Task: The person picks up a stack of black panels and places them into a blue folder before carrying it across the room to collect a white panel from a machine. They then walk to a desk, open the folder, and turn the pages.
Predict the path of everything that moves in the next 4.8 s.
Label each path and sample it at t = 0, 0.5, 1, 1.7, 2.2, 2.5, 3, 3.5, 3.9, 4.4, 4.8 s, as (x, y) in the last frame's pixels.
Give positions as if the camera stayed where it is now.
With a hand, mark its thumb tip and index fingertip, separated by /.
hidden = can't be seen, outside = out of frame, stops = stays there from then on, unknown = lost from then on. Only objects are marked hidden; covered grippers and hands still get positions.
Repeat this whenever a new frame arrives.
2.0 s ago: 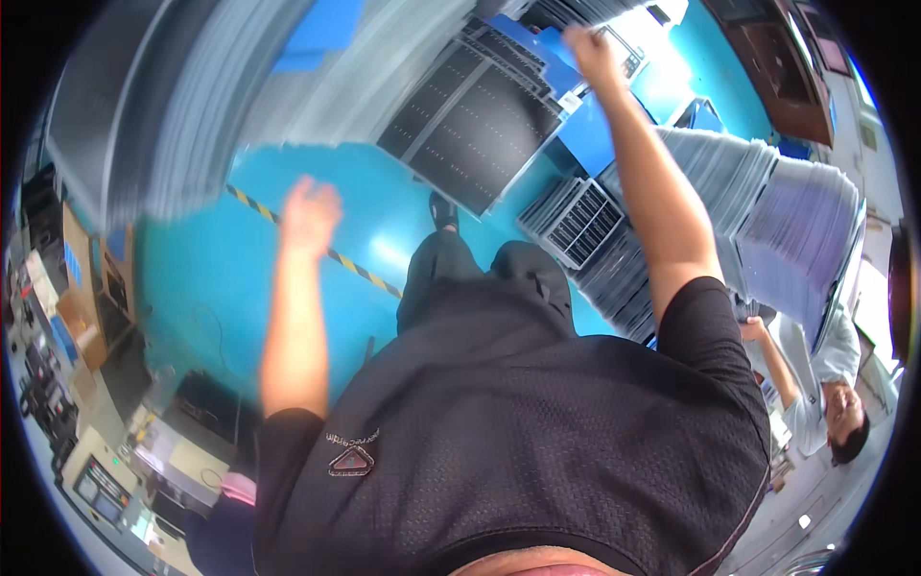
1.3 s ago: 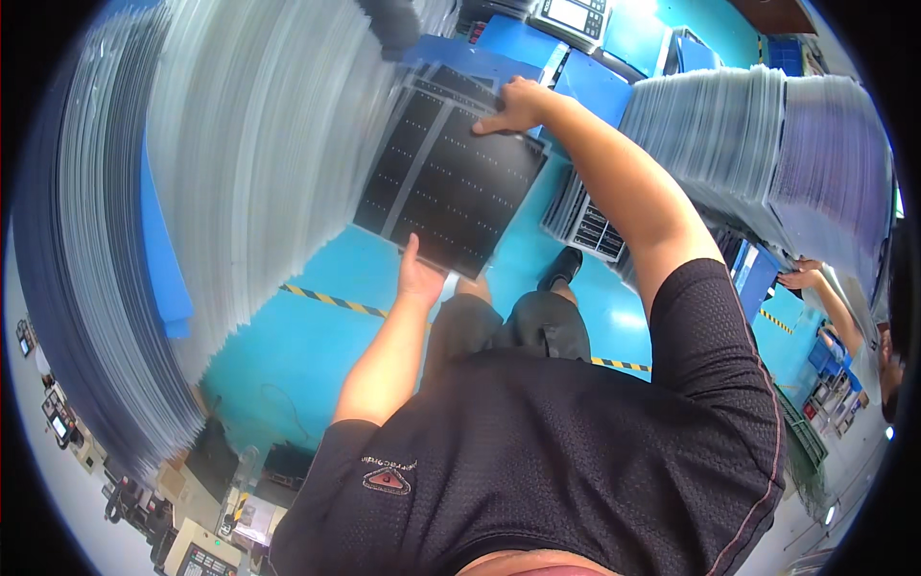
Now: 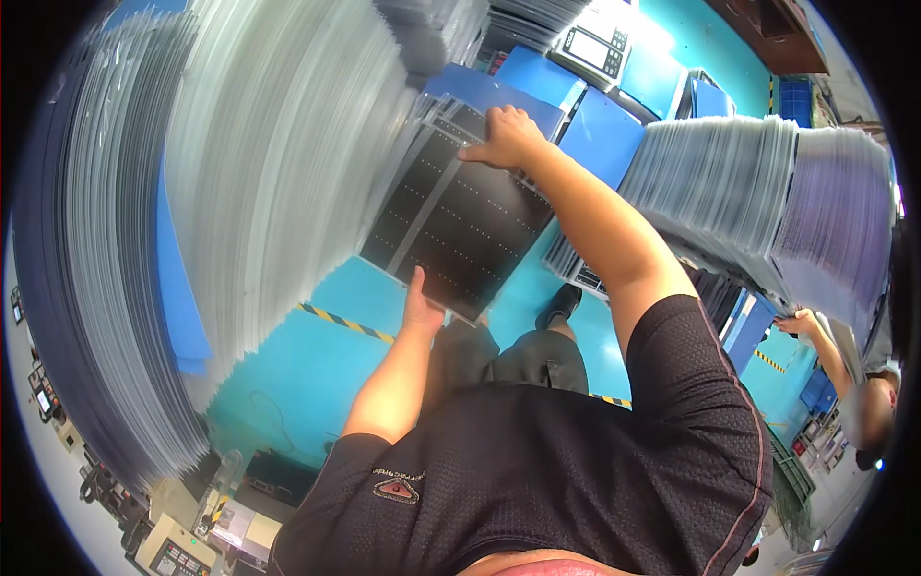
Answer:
stack of black panels: (458, 213) (455, 231) (458, 223) (555, 306) (736, 387) (772, 382) (779, 402) (781, 403) (780, 394) (779, 389) (772, 374)
left hand: (419, 266)/(437, 259) (419, 286)/(441, 274) (423, 274)/(446, 264) (472, 333)/(470, 299) (698, 377)/(706, 357) (750, 375)/(762, 355) (776, 401)/(799, 370) (767, 404)/(794, 383) (768, 395)/(795, 380) (774, 378)/(795, 337) (752, 367)/(771, 321)
right hand: (466, 156)/(497, 124) (452, 161)/(486, 130) (457, 160)/(489, 125) (625, 348)/(642, 304) (728, 424)/(743, 411) (761, 409)/(771, 403) (778, 420)/(780, 398) (788, 412)/(795, 407) (767, 401)/(793, 389) (781, 417)/(780, 390) (771, 418)/(775, 387)

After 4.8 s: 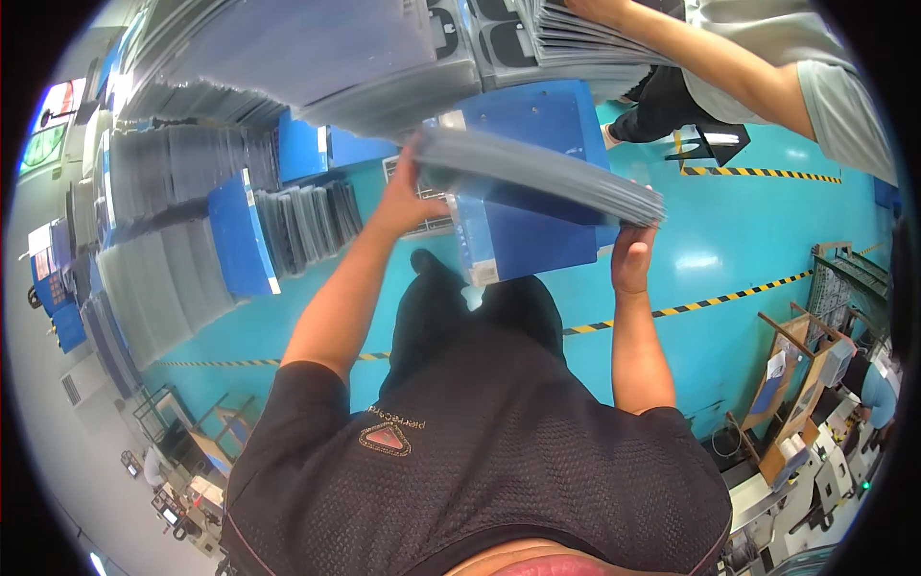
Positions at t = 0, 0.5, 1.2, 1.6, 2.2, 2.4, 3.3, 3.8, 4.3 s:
stack of black panels: (535, 179) (530, 196) (531, 201) (527, 196) (448, 249) (304, 339) (96, 392) (111, 371) (127, 348)
thick stack of black panels: (108, 346) (108, 346) (108, 346) (108, 346) (108, 346) (108, 346) (108, 346) (129, 365) (159, 345)
left hand: (449, 205)/(422, 128) (463, 215)/(423, 129) (450, 217)/(421, 144) (449, 204)/(435, 143) (362, 268)/(350, 216) (271, 362)/(253, 330) (97, 439)/(102, 428) (105, 402)/(121, 401) (116, 417)/(129, 393)
right hand: (642, 251)/(649, 188) (606, 263)/(647, 205) (581, 259)/(630, 206) (579, 246)/(623, 204) (539, 289)/(558, 256) (381, 349)/(390, 314) (62, 350)/(66, 341) (71, 336)/(77, 327) (70, 310)/(83, 301)

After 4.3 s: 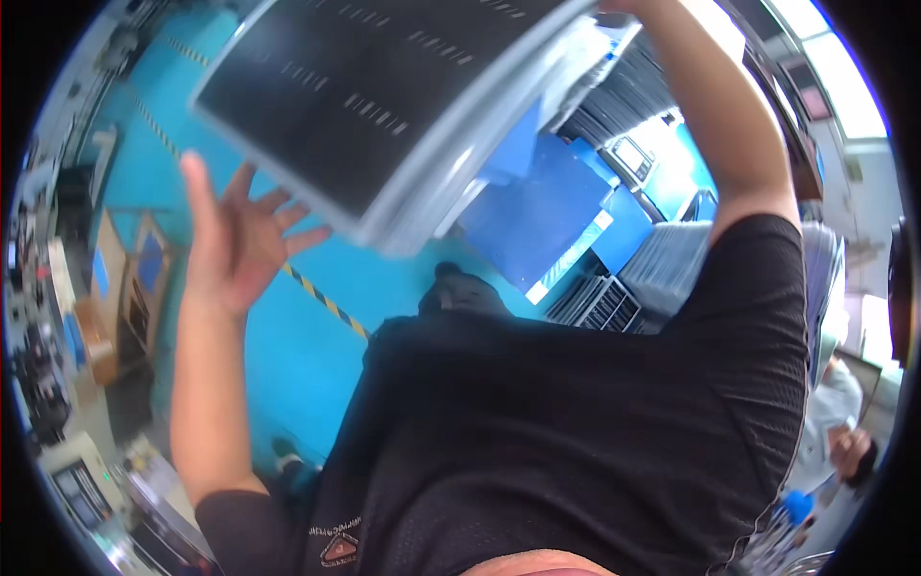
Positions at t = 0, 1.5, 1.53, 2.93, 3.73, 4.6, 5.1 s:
stack of black panels: (381, 86) (268, 153) (251, 165) (112, 109) (115, 47) outside outside
thick stack of black panels: (439, 180) (270, 152) (253, 164) (113, 109) (115, 47) outside outside
left hand: (190, 152)/(283, 147) (98, 206)/(139, 180) (96, 214)/(135, 189) (80, 131)/(94, 119) (92, 58)/(105, 48) unknown
right hand: outside (329, 49)/(319, 74) (304, 70)/(298, 92) (119, 57)/(118, 73) (123, 18)/(126, 22) unknown

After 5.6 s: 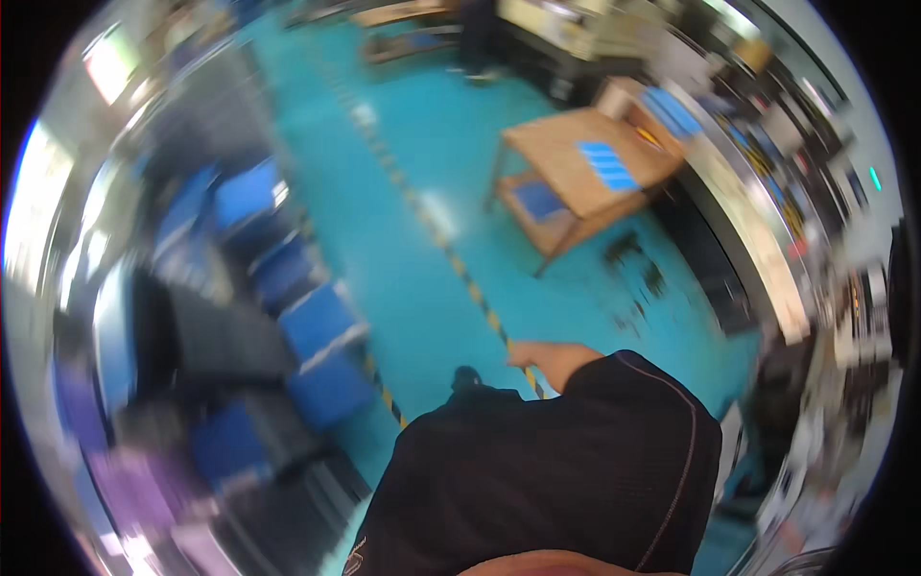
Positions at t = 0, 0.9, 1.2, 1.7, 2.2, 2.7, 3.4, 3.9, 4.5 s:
left hand: (361, 469)/(363, 468) (333, 197)/(332, 204) (319, 143)/(320, 148) (310, 104)/(309, 110) (299, 63)/(299, 65) (304, 45)/(304, 48) (295, 19)/(295, 20) (286, 14)/(286, 16) (301, 1)/(302, 2)
right hand: (508, 363)/(519, 361) (481, 253)/(489, 256) (457, 156)/(462, 159) (384, 56)/(388, 59) (383, 47)/(386, 49) (353, 16)/(355, 17) (342, 7)/(344, 9) (332, 5)/(334, 6) outside

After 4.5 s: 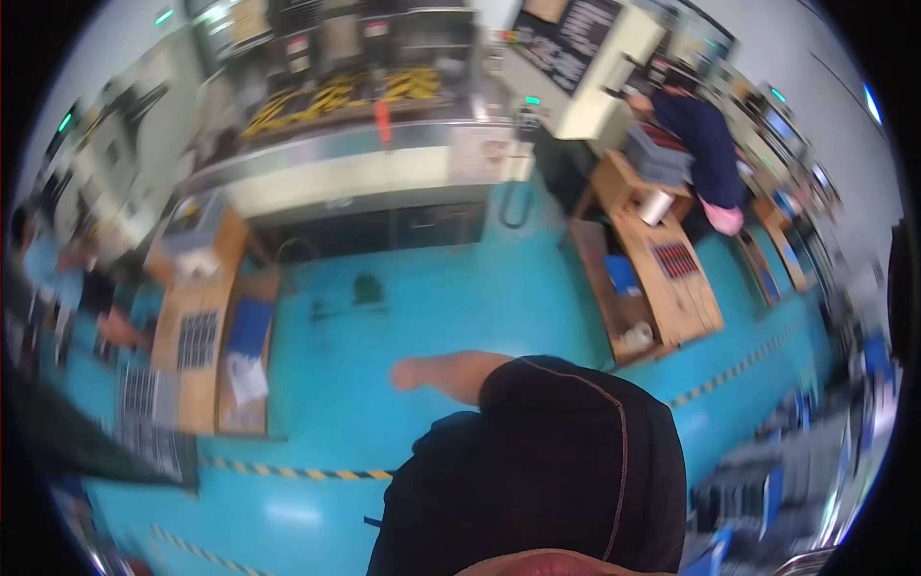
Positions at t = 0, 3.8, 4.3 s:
right hand: (397, 392)/(402, 391) (823, 182)/(821, 177) (755, 107)/(755, 104)

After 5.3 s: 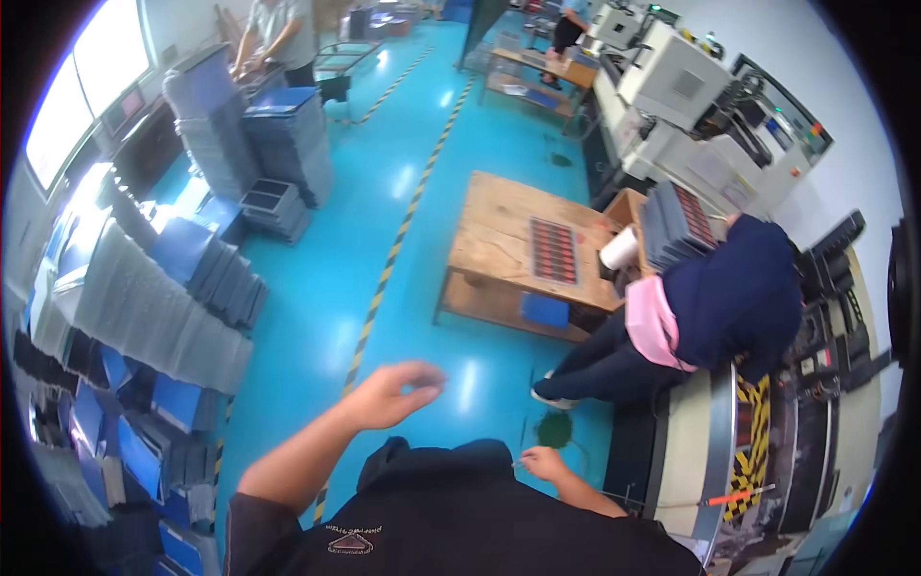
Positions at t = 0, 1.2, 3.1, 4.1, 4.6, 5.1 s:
left hand: (436, 399)/(443, 386) (366, 51)/(374, 53) (396, 23)/(394, 25) (426, 3)/(425, 4) outside/(448, 1) outside
right hand: (524, 457)/(523, 455) (452, 180)/(455, 184) (447, 25)/(448, 26) (464, 4)/(464, 5) (480, 0)/(480, 2) (487, 4)/(487, 5)

